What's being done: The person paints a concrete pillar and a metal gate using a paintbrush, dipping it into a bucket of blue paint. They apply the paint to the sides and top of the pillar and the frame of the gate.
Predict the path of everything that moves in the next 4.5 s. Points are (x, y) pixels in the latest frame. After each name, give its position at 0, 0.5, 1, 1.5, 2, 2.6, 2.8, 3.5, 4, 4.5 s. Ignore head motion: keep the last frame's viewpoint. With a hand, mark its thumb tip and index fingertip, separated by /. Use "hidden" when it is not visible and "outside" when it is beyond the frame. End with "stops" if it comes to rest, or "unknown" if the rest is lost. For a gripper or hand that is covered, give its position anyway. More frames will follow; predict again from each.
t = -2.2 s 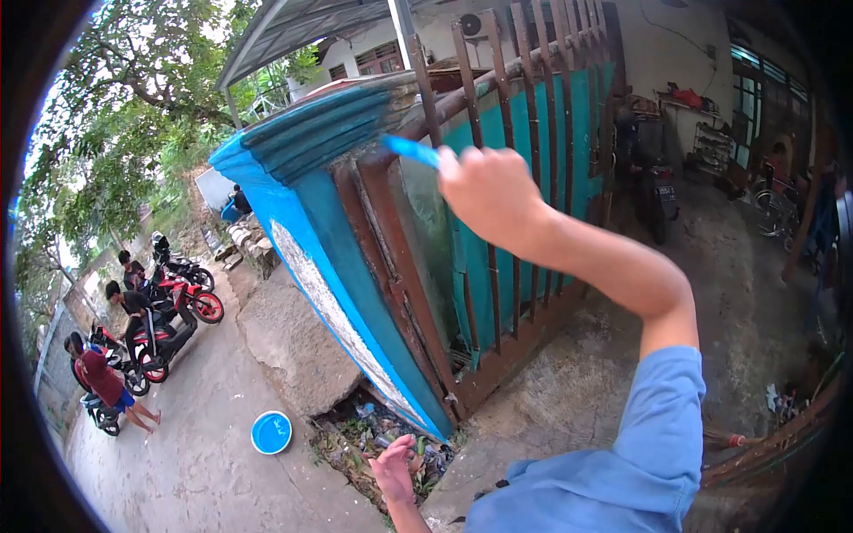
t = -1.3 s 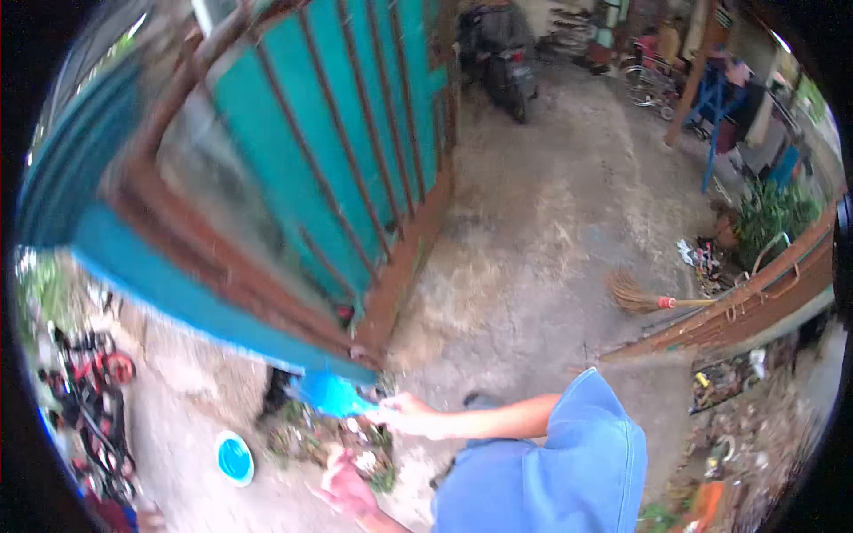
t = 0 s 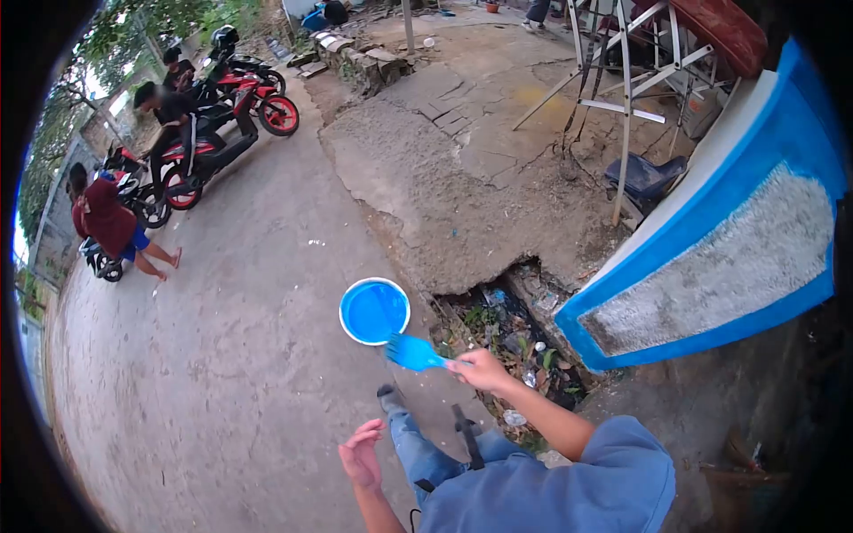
blue paintbrush: (424, 356) (397, 314) (394, 310) (392, 293) (375, 292) (356, 266) (407, 290) (684, 514) (796, 398) hidden
left hand: (335, 448)/(374, 434) (327, 303)/(347, 310) (349, 328)/(367, 331) (329, 314)/(346, 318) (301, 310)/(320, 316) (289, 302)/(312, 311) (300, 283)/(329, 295) (647, 486)/(644, 507) (761, 379)/(758, 393) (804, 346)/(801, 342)
right hand: (448, 366)/(452, 374) (404, 320)/(413, 325) (397, 312)/(403, 313) (401, 297)/(403, 304) (382, 299)/(384, 307) (368, 287)/(359, 290) (416, 320)/(404, 322) outside (789, 422)/(784, 425) unknown

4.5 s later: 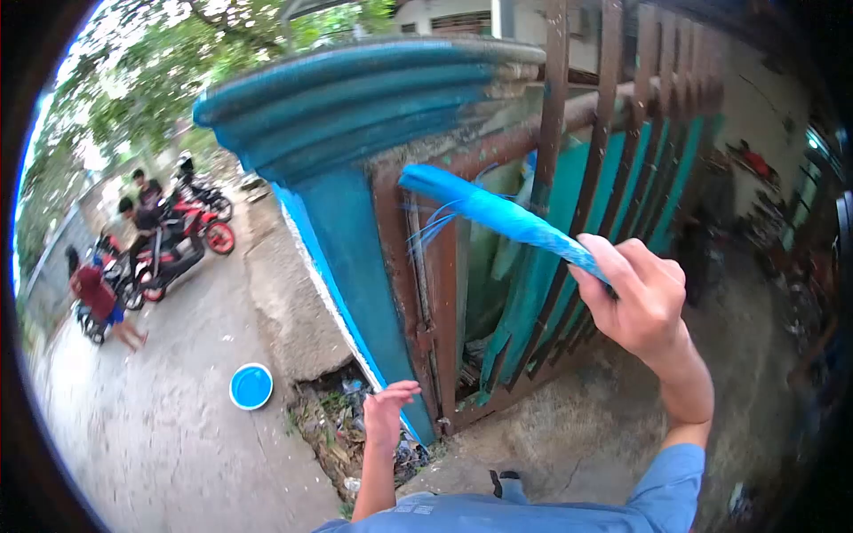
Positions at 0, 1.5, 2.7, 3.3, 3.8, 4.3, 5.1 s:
blue paintbrush: (507, 220) (551, 114) (538, 120) (421, 151) (557, 130) (514, 132) (567, 108)
left hand: (365, 396)/(408, 397) (475, 405)/(481, 389) (488, 418)/(501, 407) (464, 420)/(480, 412) (452, 421)/(470, 412) (452, 432)/(472, 421) (456, 425)/(472, 416)
right hand: (579, 267)/(590, 241) (606, 125)/(614, 122) (580, 158)/(579, 159) (512, 194)/(545, 194) (584, 193)/(597, 157) (533, 181)/(529, 187) (582, 164)/(592, 149)

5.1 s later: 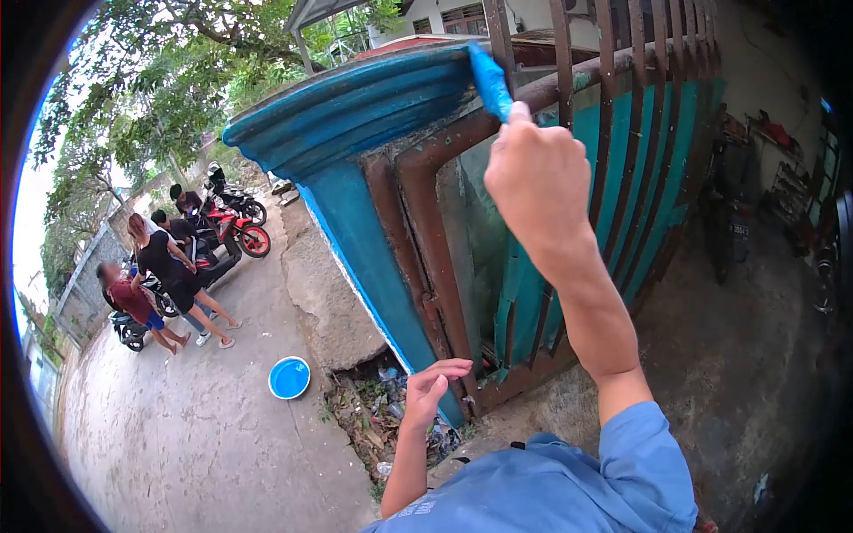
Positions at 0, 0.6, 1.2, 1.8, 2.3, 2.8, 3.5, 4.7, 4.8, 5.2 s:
blue paintbrush: (496, 91) (479, 89) (618, 134) (619, 91) (586, 71) (557, 70) (512, 66) (475, 91) (472, 88) (526, 95)
brown metal gate with teal panel: (560, 220) (560, 220) (560, 220) (617, 207) (616, 219) (619, 226) (633, 257) (646, 263) (643, 266) (638, 268)
left hand: (447, 378)/(465, 373) (450, 377)/(470, 373) (545, 241)/(506, 207) (526, 165)/(517, 194) (528, 174)/(520, 204) (530, 186)/(521, 214) (539, 201)/(529, 227) (536, 214)/(532, 235) stops
right hand: (514, 134)/(528, 120) (510, 132)/(513, 113) (652, 189)/(653, 166) (652, 132)/(646, 116) (620, 105)/(612, 94) (584, 87)/(586, 77) (558, 69)/(555, 52) (511, 65)/(516, 39) (507, 69)/(518, 41) (564, 77)/(587, 60)

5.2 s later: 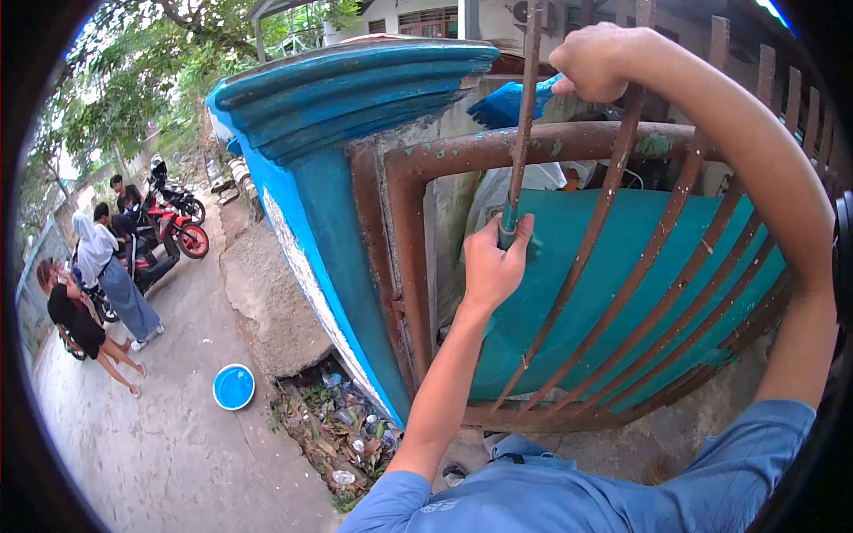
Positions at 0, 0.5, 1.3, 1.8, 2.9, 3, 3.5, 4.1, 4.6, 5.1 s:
blue paintbrush: (522, 103) (582, 36) (453, 301) (468, 208) (492, 107) (500, 101) (502, 101) (537, 99) (504, 102) (529, 87)
brown metal gate with teal panel: (606, 266) (592, 252) stops
left hand: (531, 219)/(517, 239) (490, 231)/(500, 231) (317, 301)/(357, 298) (280, 375)/(305, 386) (293, 350)/(305, 364) (290, 346)/(305, 363) (305, 352)/(314, 366) (300, 342)/(308, 355) stops
right hand: (563, 91)/(583, 78) (622, 35)/(651, 40) (470, 351)/(478, 327) (459, 236)/(466, 229) (513, 162)/(528, 164) (524, 160)/(537, 162) (544, 129)/(549, 129) (561, 121)/(564, 122) (529, 123)/(533, 123) (551, 110)/(555, 113)

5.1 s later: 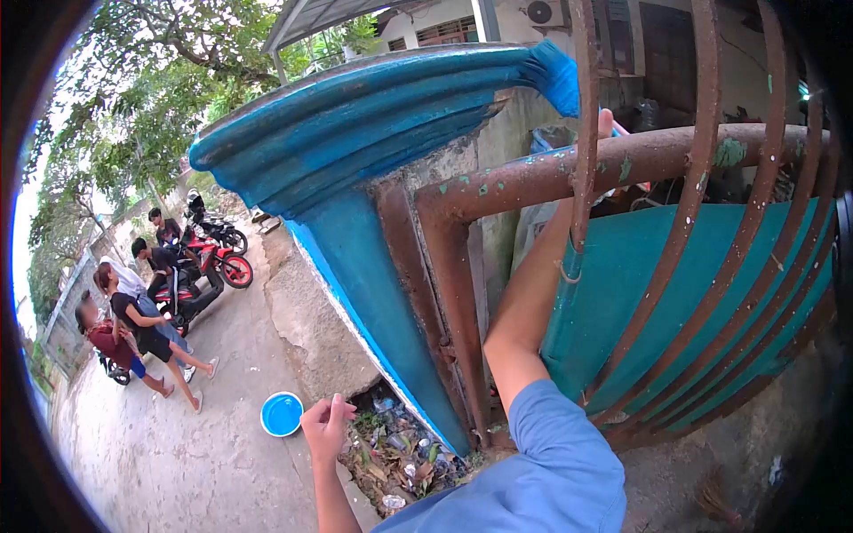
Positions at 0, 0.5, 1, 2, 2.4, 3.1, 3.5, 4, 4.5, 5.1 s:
blue paintbrush: (570, 91) (531, 131) (562, 130) (552, 135) (491, 159) (528, 146) (474, 162) (469, 161) (524, 147) (493, 130)
left hand: (338, 399)/(348, 411) (356, 399)/(364, 410) (359, 401)/(370, 413) (370, 400)/(382, 412) (374, 404)/(387, 416) (376, 417)/(388, 429) (376, 420)/(388, 432) (378, 416)/(388, 427) (383, 418)/(392, 429) (375, 425)/(387, 437)
right hand: (599, 115)/(603, 118) (562, 147)/(560, 140) (573, 149)/(572, 143) (557, 182)/(562, 179) (522, 201)/(517, 203) (542, 198)/(534, 203) (529, 205)/(515, 198) (518, 201)/(509, 192) (543, 192)/(542, 192) (555, 165)/(540, 148)

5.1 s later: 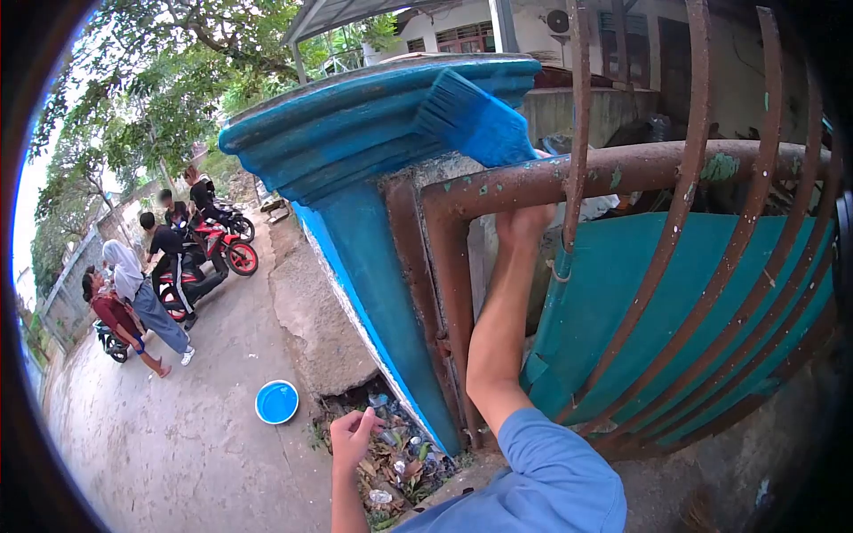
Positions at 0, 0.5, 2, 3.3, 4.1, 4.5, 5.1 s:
blue paintbrush: (500, 136) (567, 119) hidden (385, 498) (368, 175) (410, 166) (384, 226)
left hand: (369, 410)/(379, 423) (361, 415)/(371, 428) outside outside outside/(417, 532) (403, 530)/(412, 528) (403, 519)/(412, 518)
right hand: (556, 172)/(543, 156) (563, 149)/(564, 144) (504, 336)/(511, 326) (391, 497)/(402, 478) (408, 195)/(423, 190) (431, 177)/(448, 176) (391, 253)/(426, 247)

